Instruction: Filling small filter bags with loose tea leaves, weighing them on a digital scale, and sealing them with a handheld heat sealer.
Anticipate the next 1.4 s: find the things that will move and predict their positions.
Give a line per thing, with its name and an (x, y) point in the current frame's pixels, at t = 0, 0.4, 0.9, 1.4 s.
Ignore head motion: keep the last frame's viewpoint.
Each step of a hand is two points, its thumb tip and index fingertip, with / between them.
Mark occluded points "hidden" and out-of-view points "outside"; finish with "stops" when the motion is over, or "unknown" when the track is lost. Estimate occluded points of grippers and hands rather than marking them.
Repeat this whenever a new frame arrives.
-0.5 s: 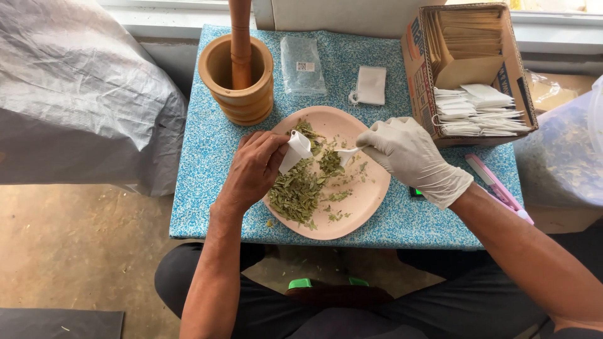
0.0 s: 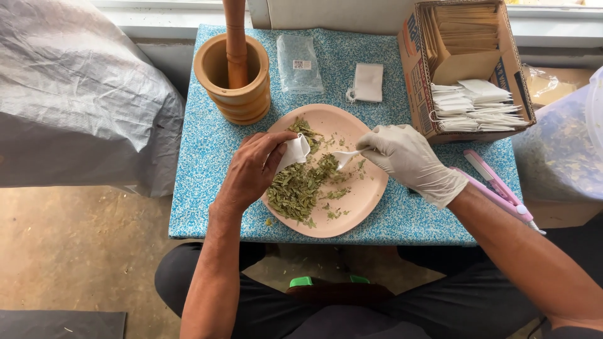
small white filter bag: (295, 152) (300, 156) (311, 164) (316, 168)
white plastic spoon: (349, 155) (358, 144) (350, 147) (346, 151)
left hand: (282, 146)/(293, 136) (289, 148)/(300, 140) (300, 154)/(312, 150) (325, 186)/(324, 149)
right hand: (362, 150)/(363, 150) (376, 141)/(370, 138) (367, 140)/(365, 137) (355, 140)/(365, 142)

